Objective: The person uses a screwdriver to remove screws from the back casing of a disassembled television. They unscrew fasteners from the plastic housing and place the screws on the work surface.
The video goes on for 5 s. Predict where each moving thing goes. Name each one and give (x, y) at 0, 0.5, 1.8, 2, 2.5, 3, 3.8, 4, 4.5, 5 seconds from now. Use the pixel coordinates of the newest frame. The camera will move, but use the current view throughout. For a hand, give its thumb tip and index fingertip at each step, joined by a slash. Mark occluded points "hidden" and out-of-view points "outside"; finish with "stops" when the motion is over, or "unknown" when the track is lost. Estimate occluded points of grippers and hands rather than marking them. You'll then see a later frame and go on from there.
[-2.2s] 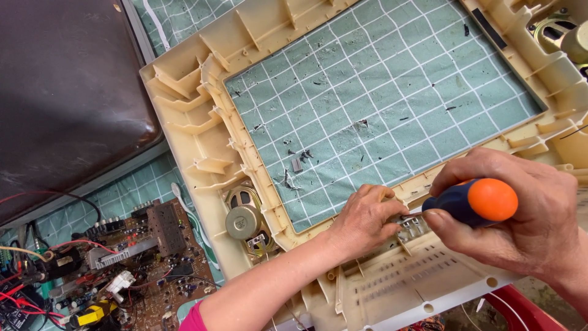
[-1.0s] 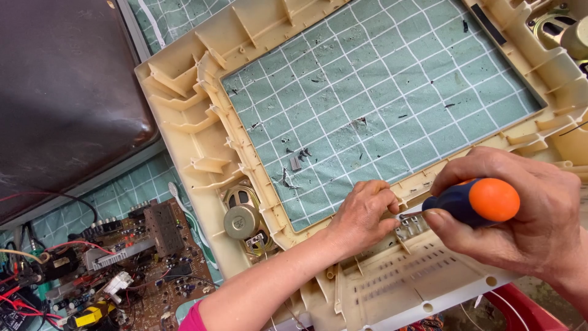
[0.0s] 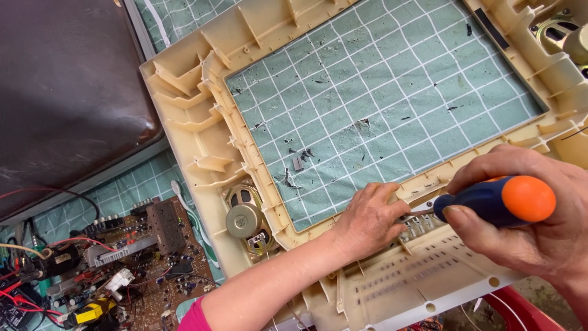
blue and orange screwdriver: (480, 204) (478, 204) (461, 197) (461, 198) (464, 202) (459, 217) (464, 227) (465, 231) (476, 236) (469, 241)
left hand: (403, 229)/(408, 211) (399, 233)/(397, 208) (397, 229)/(393, 211) (397, 230)/(393, 212) (446, 233)/(438, 183) (445, 225)/(459, 205) (467, 236)/(456, 204) (465, 239)/(462, 218) (466, 237)/(458, 230) (470, 244)/(463, 215)
right hand: (444, 207)/(454, 189) (441, 210)/(456, 182) (434, 201)/(442, 188) (436, 209)/(444, 194) (421, 218)/(462, 193) (509, 239)/(478, 196) (473, 265)/(464, 199) (511, 259)/(460, 212) (518, 267)/(463, 215) (485, 267)/(454, 217)

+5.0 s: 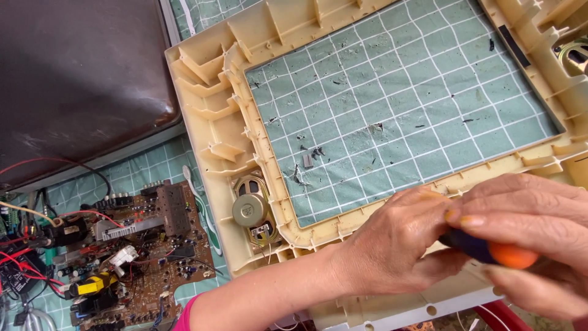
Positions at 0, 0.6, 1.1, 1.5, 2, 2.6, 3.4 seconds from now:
blue and orange screwdriver: (474, 246) (471, 244) (469, 240) (462, 248) (455, 247) (462, 257) (467, 275)
left hand: (475, 249)/(470, 220) (477, 258)/(464, 224) (467, 254)/(457, 244) (461, 259)/(457, 231) (451, 261)/(442, 242) (455, 272)/(452, 259) (454, 276)/(446, 258)
right hand: (489, 271)/(462, 220) (474, 266)/(468, 223) (510, 255)/(456, 217) (454, 280)/(460, 237) (437, 277)/(456, 238) (449, 296)/(462, 257) outside/(458, 271)

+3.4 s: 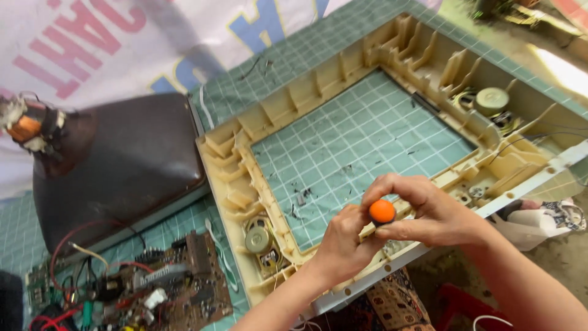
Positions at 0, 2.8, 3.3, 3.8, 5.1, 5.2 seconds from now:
blue and orange screwdriver: (382, 216) hidden hidden (437, 217) (393, 183) (396, 185)
left hand: (387, 229)/(381, 221) (376, 228)/(378, 236) (387, 246)/(375, 230) (387, 243)/(372, 226) stops

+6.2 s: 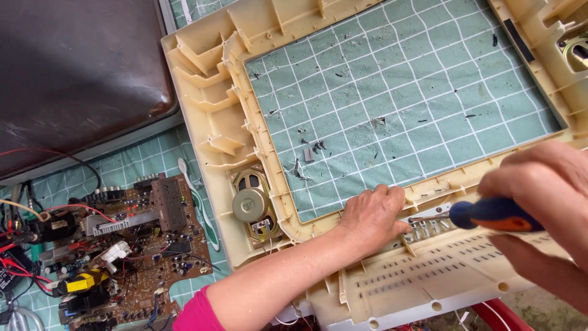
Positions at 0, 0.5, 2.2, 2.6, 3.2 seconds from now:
blue and orange screwdriver: (478, 214) (486, 219) (494, 235) (492, 234) (490, 232)
right hand: (493, 236)/(484, 196) (487, 242)/(521, 201) (511, 276)/(527, 213) unknown

